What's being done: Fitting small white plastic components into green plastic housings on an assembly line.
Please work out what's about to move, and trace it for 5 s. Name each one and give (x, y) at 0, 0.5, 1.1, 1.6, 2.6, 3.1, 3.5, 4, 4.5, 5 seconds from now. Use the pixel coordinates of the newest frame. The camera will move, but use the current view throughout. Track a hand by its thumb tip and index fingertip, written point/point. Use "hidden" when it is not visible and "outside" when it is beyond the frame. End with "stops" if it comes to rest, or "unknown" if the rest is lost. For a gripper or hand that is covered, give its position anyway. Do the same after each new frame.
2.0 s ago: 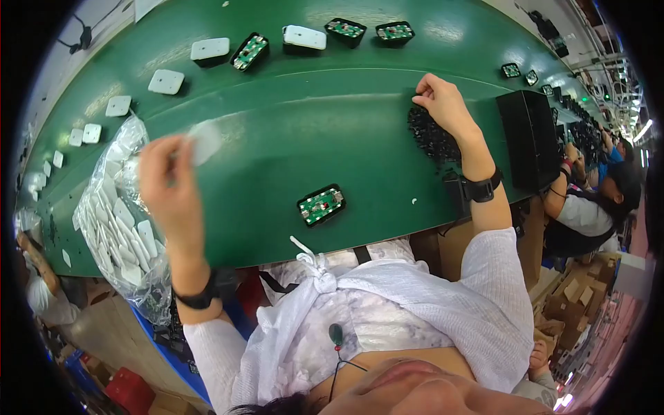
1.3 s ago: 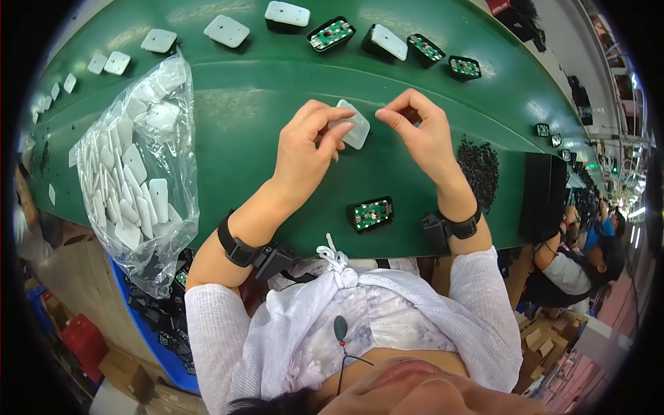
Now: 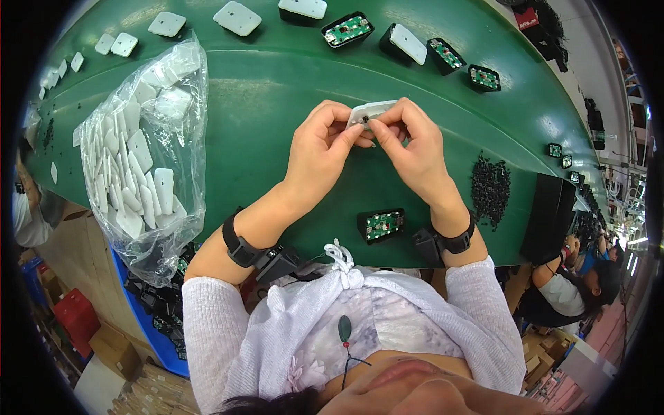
white plastic cover plate: (371, 113) (371, 112) (374, 122) (318, 104) (361, 113) (354, 129) (356, 129) (359, 128) hidden hidden
black housing with circuit board: (348, 30) (348, 30) (348, 30) (337, 29) (416, 118) (366, 114) (364, 119) (373, 111) (367, 120) (374, 108)
small black plastic pin: (365, 119) (365, 121) (335, 107) (313, 98) (366, 112) hidden hidden hidden hidden hidden
left hand: (358, 125)/(360, 119) (365, 124)/(357, 125) (364, 124)/(357, 123) (302, 82)/(302, 78) (339, 125)/(351, 94) (321, 119)/(351, 90) (326, 125)/(352, 100) (321, 118)/(356, 91) (322, 124)/(355, 103) (354, 113)/(351, 92)
right hand: (374, 123)/(382, 123) (371, 122)/(378, 126) (371, 128)/(384, 127) (348, 38)/(348, 11) (426, 131)/(427, 105) (381, 123)/(369, 97) (382, 126)/(364, 101) (390, 120)/(378, 94) (386, 129)/(368, 106) (383, 107)/(372, 82)

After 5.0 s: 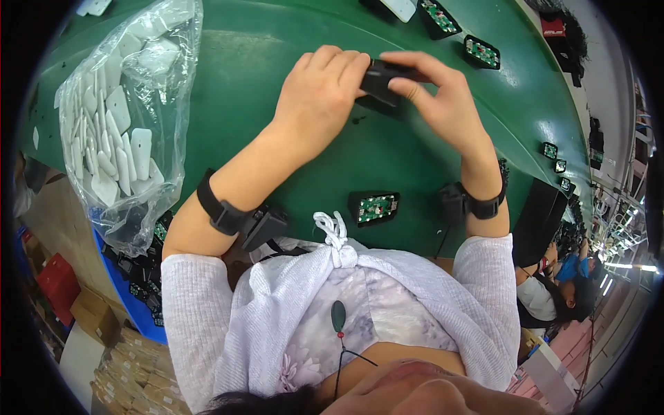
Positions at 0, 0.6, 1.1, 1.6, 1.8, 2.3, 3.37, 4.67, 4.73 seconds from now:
white plastic cover plate: hidden (480, 97) (400, 103) (386, 114) (395, 107) stops
white plastic cover plate: (399, 8) (399, 8) (399, 8) (399, 8) (399, 8) (399, 8) outside (375, 103) (369, 106)
black housing with circuit board: (384, 82) hidden hidden (391, 98) (404, 92) (450, 114) hidden (469, 136) (469, 136)
black housing with circuit board: (398, 13) (398, 13) (398, 13) (398, 13) (398, 13) (398, 13) outside (357, 118) (358, 117)
left hand: (363, 83)/(363, 61) (375, 106)/(374, 94) (389, 116)/(385, 68) (358, 95)/(395, 56) (364, 103)/(371, 61) (355, 134)/(355, 120) outside (372, 124)/(379, 87) (370, 116)/(376, 87)
right hand: (397, 82)/(389, 53) (477, 89)/(488, 62) (424, 93)/(406, 71) (404, 104)/(403, 73) (414, 110)/(416, 88) (455, 130)/(459, 113) (408, 111)/(414, 97) (384, 132)/(380, 100) (384, 133)/(382, 99)

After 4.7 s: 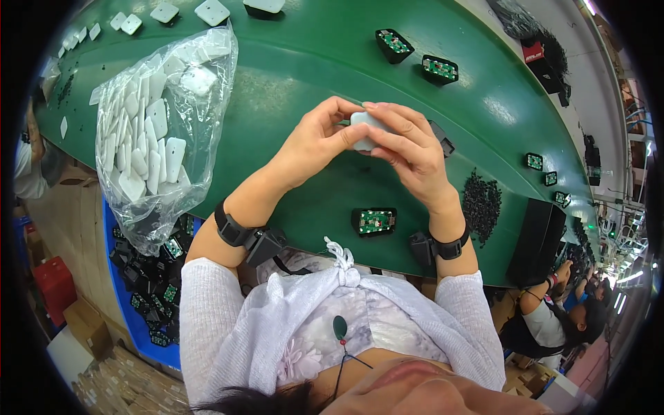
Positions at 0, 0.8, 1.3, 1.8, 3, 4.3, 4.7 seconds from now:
white plastic cover plate: (365, 130) (360, 144) (360, 140) (344, 146) (380, 149) (370, 132) (370, 104)
black housing with circuit board: (353, 129) (365, 123) (408, 137) hidden (440, 191) stops
small black plastic pin: (366, 168) (366, 168) (366, 168) (366, 168) hidden hidden (373, 108)
left hand: (365, 135)/(370, 114) (358, 125)/(360, 85) (353, 123)/(352, 87) (329, 152)/(336, 120) (373, 152)/(376, 132) (336, 110)/(346, 98) (325, 95)/(327, 88)
right hand: (377, 149)/(373, 120) (375, 142)/(381, 115) (407, 154)/(420, 110) (397, 176)/(401, 157) (394, 116)/(400, 113) (364, 119)/(372, 118) (375, 113)/(381, 112)

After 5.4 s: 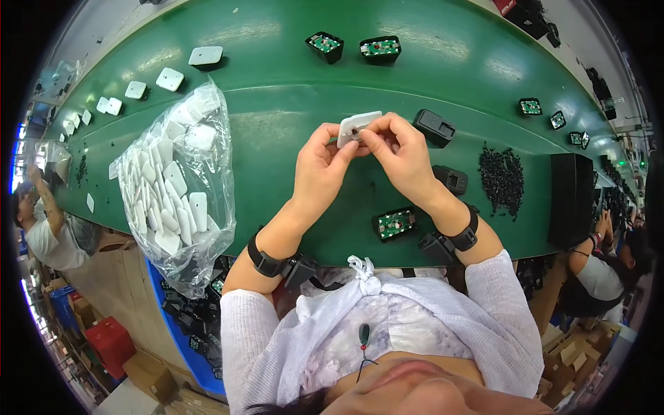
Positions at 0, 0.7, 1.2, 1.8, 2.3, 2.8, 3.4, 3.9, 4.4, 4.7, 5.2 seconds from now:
white plastic cover plate: (358, 128) (356, 136) (288, 116) (280, 127) (292, 125) (268, 144) hidden hidden (263, 104) (257, 79) (252, 67)
black housing with circuit board: (325, 47) (325, 47) (325, 47) (342, 76) (364, 91) (320, 113) (317, 120) (328, 100) (303, 73) (294, 67) (283, 59)
small black plastic pin: (355, 132) (320, 117) (299, 108) (310, 111) (321, 114) hidden hidden hidden hidden hidden hidden
left hand: (354, 139)/(355, 131) (348, 133)/(355, 126) (283, 102)/(287, 102) (314, 132)/(297, 107) (316, 127)/(316, 95) (286, 122)/(301, 97) (285, 135)/(302, 109) (309, 115)/(304, 90) (308, 98)/(315, 95) (301, 97)/(291, 90) (318, 106)/(311, 98)
right hand: (364, 134)/(369, 134) (361, 140)/(370, 126) (324, 68)/(327, 51) (335, 59)/(330, 53) (377, 96)/(363, 75) (335, 114)/(315, 95) (334, 121)/(311, 105) (329, 93)/(319, 78) (307, 79)/(305, 64) (291, 58)/(282, 48) (300, 35)/(297, 18)

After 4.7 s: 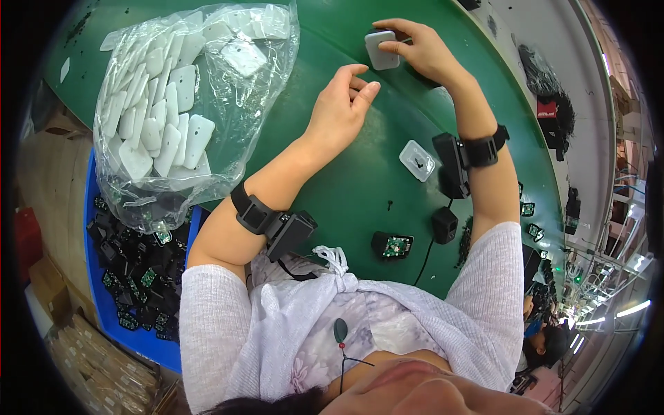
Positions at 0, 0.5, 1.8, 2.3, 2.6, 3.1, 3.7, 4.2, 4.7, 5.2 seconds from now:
white plastic cover plate: (418, 161) (418, 161) (402, 147) (410, 149) (412, 145) (415, 143) (416, 142) (416, 149) (377, 118) (386, 130)
white plastic cover plate: (382, 50) (387, 36) stops
black housing with circuit board: (371, 49) (341, 23) stops
black housing with circuit board: (439, 74) (439, 74) (439, 74) (439, 74) (439, 74) (439, 74) (439, 74) (439, 74) (439, 74) (431, 60)
small black plastic pin: (419, 163) (419, 163) (433, 149) (417, 151) (416, 148) (416, 145) hidden hidden (378, 110) (386, 119)
left hand: (376, 85)/(362, 71) (385, 104)/(380, 91) (399, 159)/(403, 127) (406, 149)/(415, 143) (410, 149)/(417, 143) (405, 140)/(412, 127) (410, 146)/(404, 143) (413, 146)/(415, 140) (373, 90)/(374, 89) (376, 139)/(388, 108)
right hand: (381, 43)/(377, 28) (400, 29)/(407, 13) (436, 155)/(435, 141) (422, 156)/(431, 135) (422, 157)/(426, 143) (420, 154)/(424, 153) (412, 154)/(416, 152) (414, 156)/(420, 154) (420, 80)/(431, 64) (435, 75)/(443, 56)

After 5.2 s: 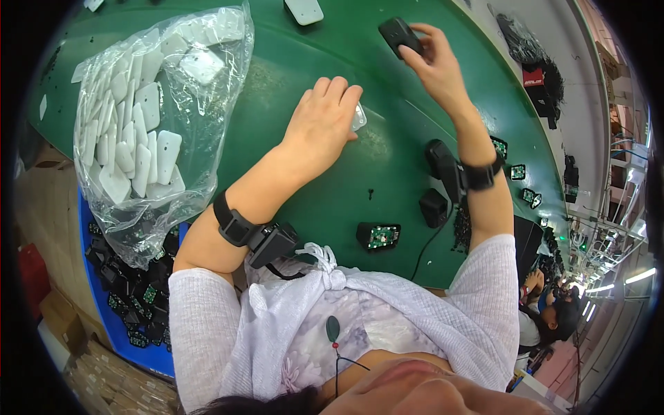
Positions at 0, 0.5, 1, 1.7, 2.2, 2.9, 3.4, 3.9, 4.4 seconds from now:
white plastic cover plate: (357, 116) (365, 114) hidden hidden (389, 98) (405, 53) stops
black housing with circuit board: (438, 158) (438, 158) (438, 158) (438, 158) (438, 158) (438, 158) (438, 158) (438, 158) (445, 170)
black housing with circuit board: (399, 37) (415, 120) (359, 113) (376, 103) (380, 77) (391, 52) (389, 52) (389, 52) hidden
small black plastic pin: (370, 193) (370, 193) (370, 193) (370, 193) (370, 193) (370, 193) (370, 193) (418, 188) (463, 183)
left hand: (349, 127)/(355, 94) (357, 117)/(372, 97) (333, 97)/(350, 85) (354, 110)/(359, 80) (370, 99)/(373, 104) (371, 106)/(362, 96) (364, 101)/(358, 90) (367, 104)/(361, 95) (423, 160)/(454, 147)
right hand: (403, 51)/(410, 31) (418, 132)/(419, 105) (375, 125)/(369, 95) (380, 106)/(372, 83) (389, 93)/(389, 69) (401, 48)/(392, 34) (417, 53)/(419, 41) (374, 193)/(380, 187) (462, 187)/(464, 175)

